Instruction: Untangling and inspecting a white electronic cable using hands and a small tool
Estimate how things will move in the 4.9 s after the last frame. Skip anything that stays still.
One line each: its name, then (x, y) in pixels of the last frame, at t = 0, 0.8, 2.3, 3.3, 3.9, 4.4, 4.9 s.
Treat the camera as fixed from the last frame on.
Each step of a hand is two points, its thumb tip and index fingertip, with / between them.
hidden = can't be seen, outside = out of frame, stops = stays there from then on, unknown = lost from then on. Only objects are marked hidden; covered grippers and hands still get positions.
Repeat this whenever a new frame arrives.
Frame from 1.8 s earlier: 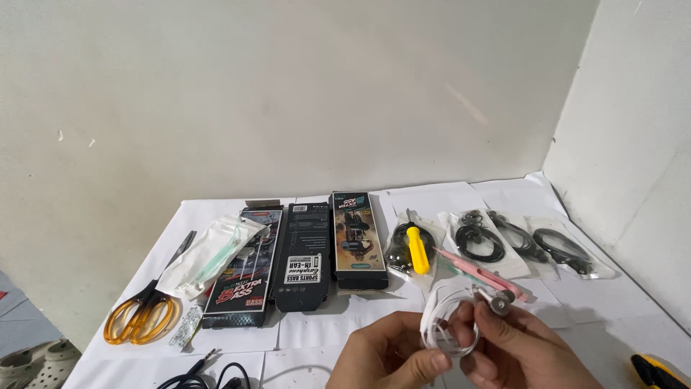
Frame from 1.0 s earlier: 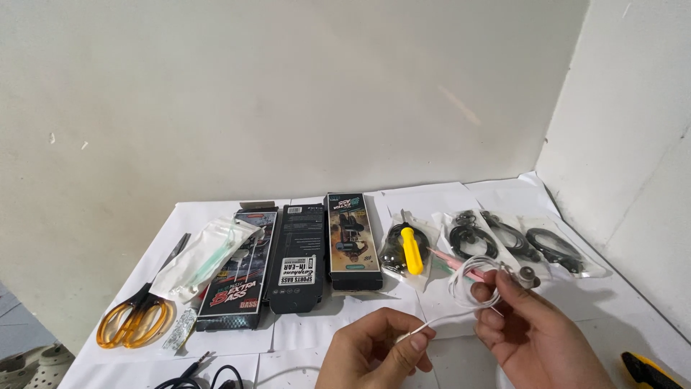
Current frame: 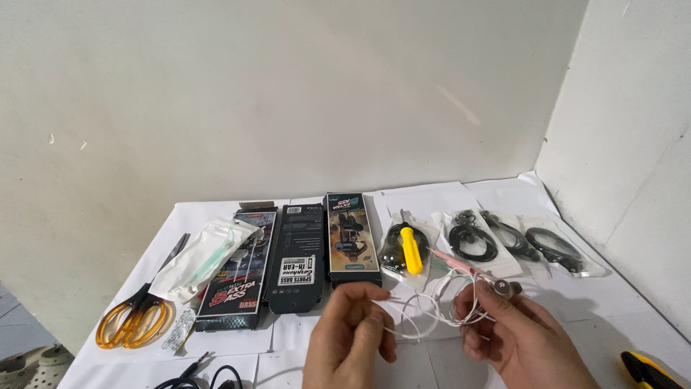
white wired earphones: (451, 303) (465, 306) (470, 294) (544, 270) (581, 305) (500, 343) (462, 342)
left hand: (373, 320)/(385, 297) (403, 318)/(406, 319) (386, 338)/(403, 324) (322, 293)/(344, 306) (357, 304)/(344, 277) outside/(470, 382) (453, 350)/(446, 340)
right hand: (486, 285)/(462, 302) (501, 279)/(473, 292) (523, 273)/(499, 278) (634, 260)/(620, 249) (606, 241)/(590, 237) (491, 299)/(479, 279) (478, 324)/(492, 295)

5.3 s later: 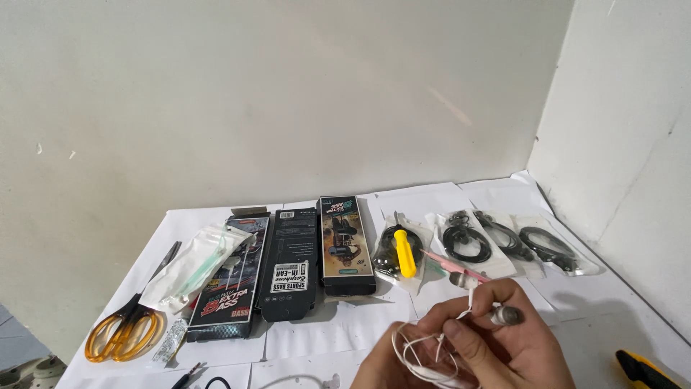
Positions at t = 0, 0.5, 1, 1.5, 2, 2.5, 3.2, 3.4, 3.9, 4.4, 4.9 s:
white wired earphones: (437, 351) (426, 327) (381, 291) (423, 336) (444, 344) (520, 302) (458, 334) (449, 352) (430, 328) (421, 322) (414, 318)
pink tweezers: (453, 268) (453, 268) (453, 268) (453, 268) (453, 268) (453, 268) (453, 268) (453, 268) (453, 268) (508, 243) (454, 336)
left hand: (408, 325)/(455, 319) (403, 338)/(394, 295) (360, 317)/(374, 294) (388, 334)/(408, 335) (413, 347)/(423, 343) (414, 343)/(408, 332) (442, 356)/(425, 321) (460, 382)/(439, 344) (422, 349)/(426, 336) (425, 350)/(409, 324) (400, 339)/(406, 324)
right hand: (457, 333)/(473, 314) (479, 321)/(493, 298) (638, 255)/(648, 246) (606, 270)/(604, 259) (441, 363)/(440, 359) (670, 246)/(637, 243) (472, 330)/(458, 325) (468, 345)/(465, 342) (507, 293)/(504, 279) (527, 281)/(533, 249) (457, 337)/(421, 337)

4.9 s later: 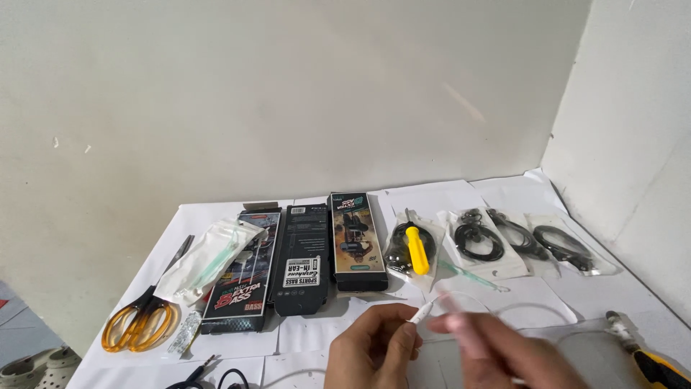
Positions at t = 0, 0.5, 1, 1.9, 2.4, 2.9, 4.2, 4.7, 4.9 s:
white wired earphones: (421, 314) (418, 316) (413, 313) (410, 312) (409, 317) (411, 313) (436, 327) (425, 319) (431, 329)
pink tweezers: (464, 330) (439, 339) (443, 324) (443, 320) (436, 336) (438, 333) (477, 308) (498, 322) (453, 336)
left hand: (407, 335)/(413, 320) (404, 331)/(409, 314) (405, 328)/(390, 304) (401, 336)/(381, 314) (398, 328)/(377, 311) (403, 328)/(383, 312) (426, 335)/(423, 342) (419, 337)/(416, 333) (428, 343)/(422, 339)
right hand: (464, 334)/(428, 333) (440, 366)/(433, 332) (443, 351)/(434, 321) (447, 350)/(439, 321) (438, 366)/(424, 333) (440, 364)/(427, 306) (482, 310)/(456, 294) (498, 307)/(465, 305) (463, 345)/(441, 333)

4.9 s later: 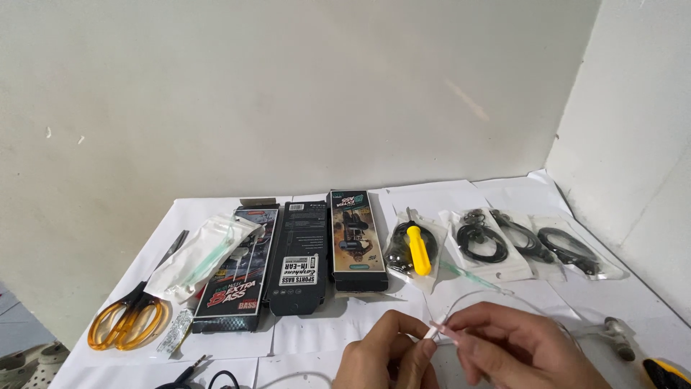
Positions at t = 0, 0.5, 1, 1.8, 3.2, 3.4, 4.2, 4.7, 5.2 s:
pink tweezers: (456, 338) (453, 340) (448, 332) (449, 336) (453, 325) stops
left hand: (430, 345)/(423, 340) (417, 345)/(420, 345) (417, 340)/(419, 345) (421, 353)/(424, 334) (422, 352)/(420, 336) (417, 349)/(414, 332) (421, 348)/(415, 333) (410, 340)/(424, 335) (406, 338)/(422, 349)
right hand: (465, 348)/(442, 334) (459, 345)/(436, 333) (454, 341)/(435, 324) (450, 343)/(445, 342) (460, 339)/(449, 330) (456, 344)/(444, 335) stops

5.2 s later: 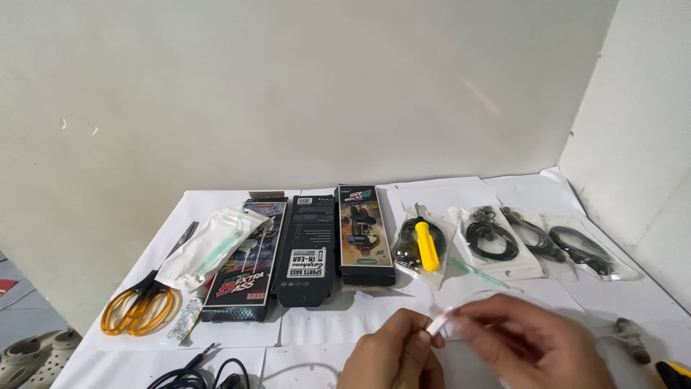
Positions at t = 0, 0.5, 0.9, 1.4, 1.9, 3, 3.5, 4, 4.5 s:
pink tweezers: (459, 322) (452, 337) (481, 313) (470, 332) (469, 320) (460, 333) (465, 326) (464, 327) (462, 320)
left hand: (417, 333)/(433, 344) (419, 328)/(433, 350) (431, 336)/(442, 361) (433, 344)/(434, 354) (430, 349)/(433, 356) (430, 345)/(432, 353) stops
right hand: (467, 342)/(454, 325) (462, 354)/(451, 345) (495, 333)/(477, 314) (484, 351)/(466, 320) (478, 349)/(468, 322) (470, 360)/(461, 343) (475, 354)/(467, 335) (474, 352)/(464, 339) (477, 340)/(461, 330)

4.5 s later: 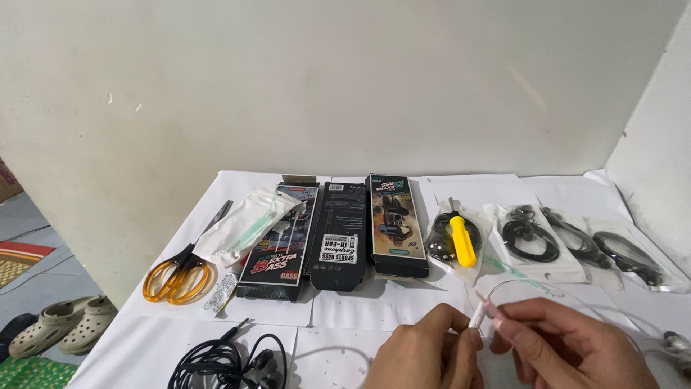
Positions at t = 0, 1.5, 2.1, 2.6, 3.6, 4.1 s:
white wired earphones: (478, 314) (484, 317) (491, 311) (505, 303) (481, 312) (486, 318)
pink tweezers: (497, 316) (507, 309) (548, 281) (570, 292) (504, 319) (504, 327)
left hand: (469, 338)/(466, 340) (489, 330)/(472, 334) (494, 330)/(472, 333) (498, 330)/(489, 333) (462, 332)/(462, 345) (467, 345)/(469, 347)
right hand: (512, 337)/(494, 326) (512, 332)/(490, 305) (550, 296)/(536, 280) (574, 290)/(547, 286) (505, 336)/(494, 301) (504, 349)/(492, 316)

